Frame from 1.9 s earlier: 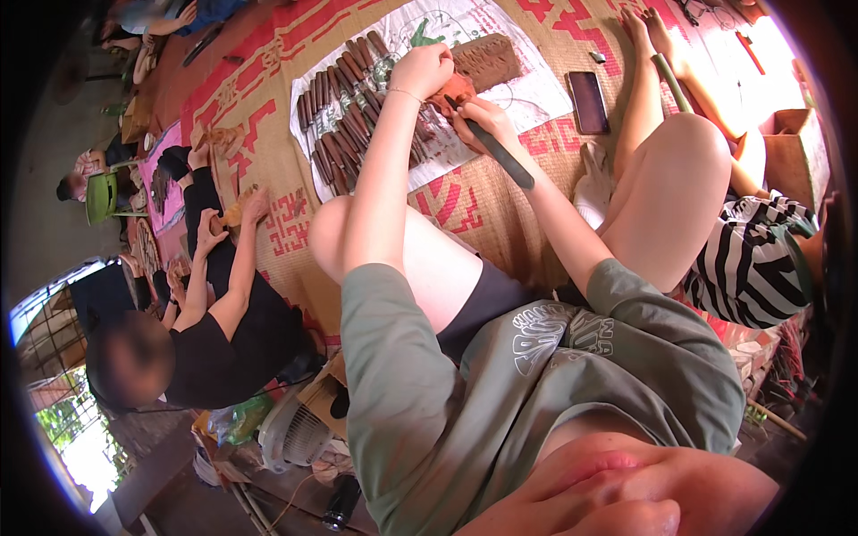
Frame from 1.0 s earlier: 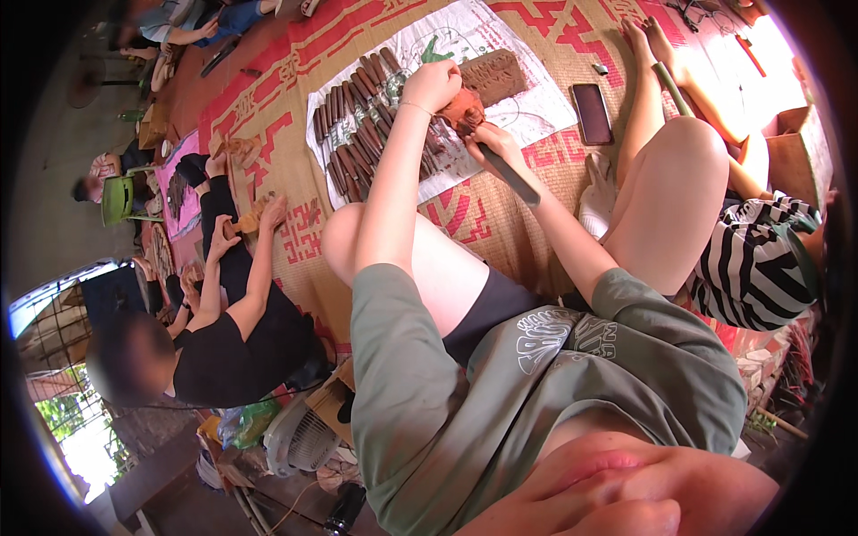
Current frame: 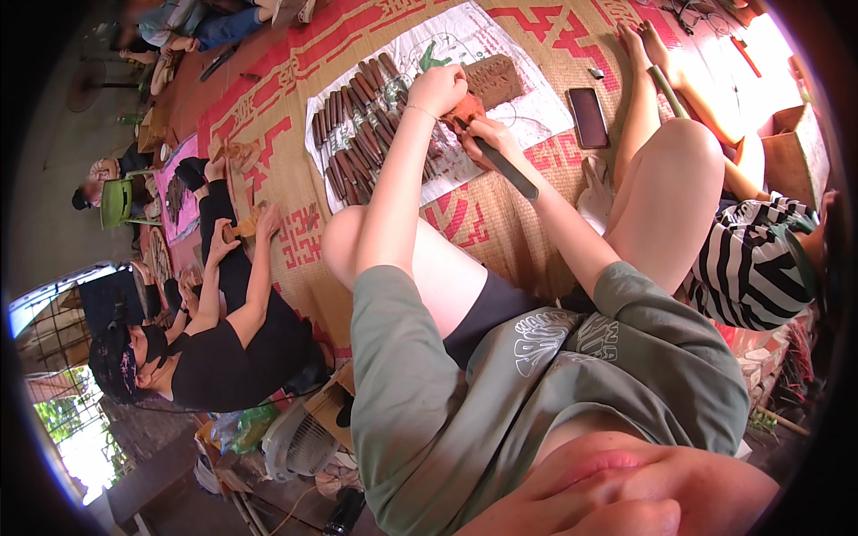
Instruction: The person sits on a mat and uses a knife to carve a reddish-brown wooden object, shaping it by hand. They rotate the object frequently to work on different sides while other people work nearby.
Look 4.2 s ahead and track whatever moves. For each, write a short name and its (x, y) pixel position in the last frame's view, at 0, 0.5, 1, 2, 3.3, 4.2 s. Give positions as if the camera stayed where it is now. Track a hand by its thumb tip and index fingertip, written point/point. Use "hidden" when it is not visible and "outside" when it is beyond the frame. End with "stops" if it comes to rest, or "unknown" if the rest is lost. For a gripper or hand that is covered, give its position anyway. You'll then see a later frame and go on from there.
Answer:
reddish-brown wooden statue: (465, 111) (462, 113) (464, 123) (470, 149) stops
long dark carving knife: (500, 162) (507, 160) (522, 153) (521, 124) (536, 127) (531, 131)
left hand: (460, 82)/(461, 80) (454, 79)/(455, 79) (460, 95)/(447, 77) (451, 145)/(464, 100) stops
right hand: (468, 140)/(478, 140) (471, 140)/(481, 140) (487, 132)/(493, 132) (478, 135)/(482, 129) (499, 130)/(503, 129) (493, 131)/(497, 130)

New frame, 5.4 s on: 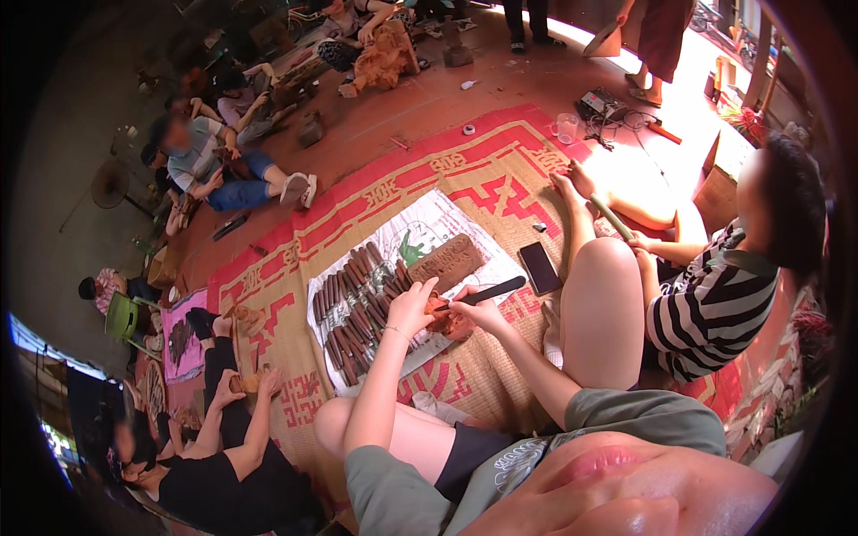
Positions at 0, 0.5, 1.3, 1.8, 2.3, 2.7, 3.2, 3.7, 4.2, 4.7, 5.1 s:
reddish-brown wooden statue: (449, 319) (446, 321) (441, 316) (457, 323) (448, 317) (454, 312) (432, 305) (439, 300) (396, 255) (368, 250) (358, 260)
long dark carving knife: (485, 293) (494, 295) (460, 234) hidden hidden hidden hidden hidden (506, 221) stops
brown rectangular brick: (446, 264) (446, 264) (446, 264) (433, 273) (436, 266) (441, 254) (440, 252) (441, 245) (387, 264) stops
left hand: (432, 319)/(435, 280) (426, 322)/(432, 284) (413, 302)/(420, 279) (440, 320)/(449, 290) (428, 310)/(428, 286) (447, 302)/(431, 274) (415, 280)/(398, 278) (440, 285)/(427, 278) (327, 249)/(338, 238) (320, 254)/(322, 236) (315, 261)/(332, 230)
right hand: (452, 304)/(458, 303) (464, 306)/(468, 305) (435, 252)/(441, 251) (432, 261)/(434, 256) (438, 257)/(439, 254) (449, 258)/(451, 255) (459, 259)/(462, 256) (458, 242)/(460, 239) (457, 211)/(445, 227) (437, 229)/(420, 234) (430, 230)/(414, 234)

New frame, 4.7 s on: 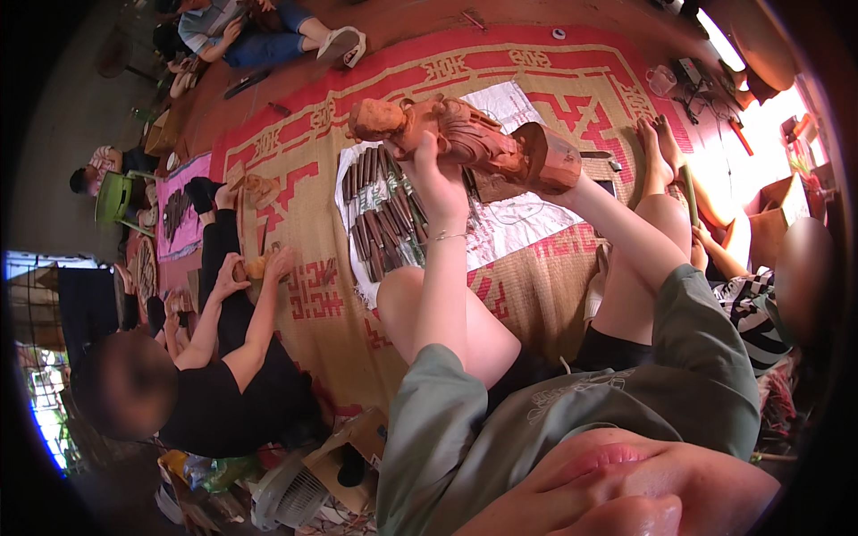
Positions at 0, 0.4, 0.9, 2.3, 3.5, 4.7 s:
reddish-brown wooden statue: (463, 139) (453, 151) (440, 138) (478, 130) (477, 130) (496, 143)
long dark carving knife: (594, 154) (594, 154) (630, 123) (588, 143) (584, 132) (591, 140)
left hand: (411, 137)/(410, 109) (416, 151)/(431, 105) (474, 144)/(428, 102) (518, 124)/(468, 105) (510, 119)/(466, 92) (521, 129)/(487, 104)
right hand: (542, 137)/(520, 135) (541, 139)/(518, 136) (572, 109)/(575, 104) (517, 119)/(525, 126) (515, 109)/(525, 123) (526, 116)/(543, 132)

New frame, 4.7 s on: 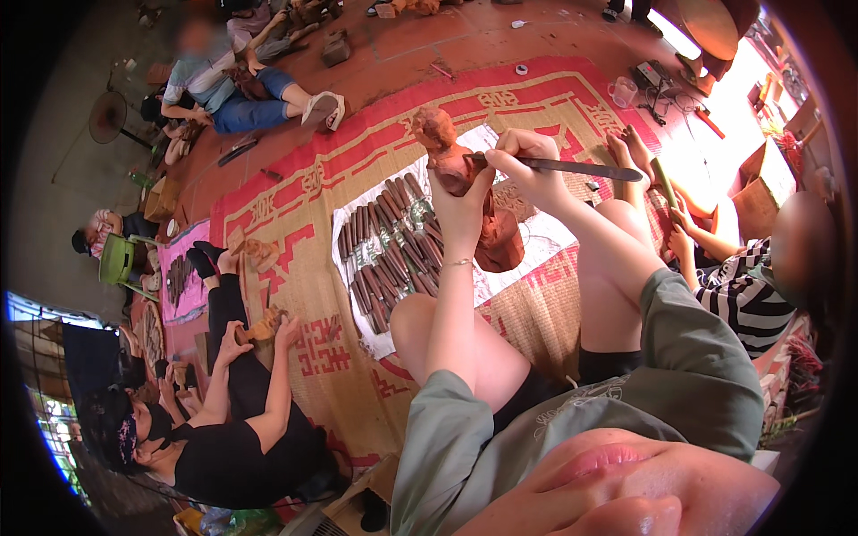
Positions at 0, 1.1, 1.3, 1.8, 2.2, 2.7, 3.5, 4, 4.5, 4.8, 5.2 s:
long dark carving knife: (560, 166) (561, 170) (558, 170) (562, 173) (564, 167) (552, 184) (552, 160) (564, 157) (552, 169) (558, 160) (553, 178)
left hand: (489, 168)/(456, 151) (483, 175)/(453, 154) (492, 177)/(462, 156) (488, 176)/(467, 157) (486, 176)/(461, 155) (470, 175)/(450, 157) (478, 178)/(447, 156) (476, 171)/(443, 153) (481, 173)/(452, 153) (482, 173)/(446, 151) (471, 173)/(441, 157)

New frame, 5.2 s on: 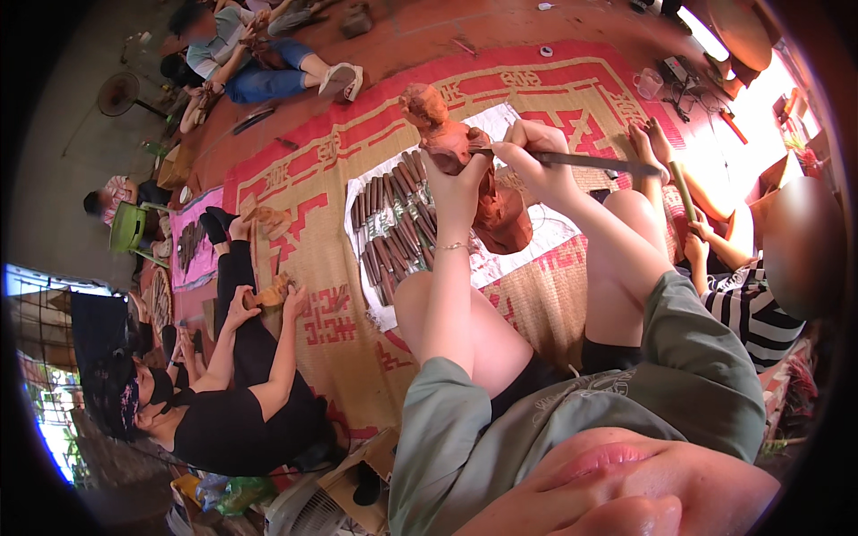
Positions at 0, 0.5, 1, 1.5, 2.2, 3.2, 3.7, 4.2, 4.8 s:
long dark carving knife: (570, 159) (562, 151) (568, 137) (568, 141) (568, 154) (564, 153) (561, 167) (567, 156) (571, 153)

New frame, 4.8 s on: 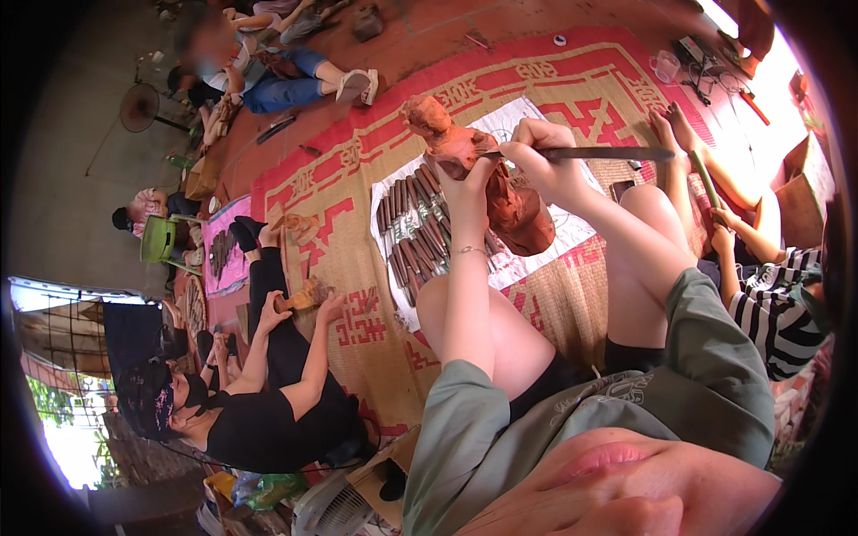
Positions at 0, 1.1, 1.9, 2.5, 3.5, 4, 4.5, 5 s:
reddish-brown wooden statue: (483, 174) (489, 174) (491, 171) (491, 169) (485, 171) (502, 172) (505, 176) (529, 199)
long dark carving knife: (581, 153) (574, 151) (582, 146) (581, 151) (575, 141) (589, 146) (592, 157) (615, 151)
left hand: (490, 152)/(461, 134) (500, 152)/(480, 136) (507, 152)/(479, 136) (507, 150)/(477, 133) (501, 147)/(475, 130) (515, 150)/(481, 134) (516, 156)/(490, 133) (553, 192)/(516, 168)
right hand: (502, 145)/(524, 160) (508, 142)/(529, 157) (511, 136)/(528, 150) (512, 138)/(530, 151) (504, 131)/(523, 144) (511, 136)/(529, 147) (524, 141)/(544, 158) (562, 139)/(570, 147)

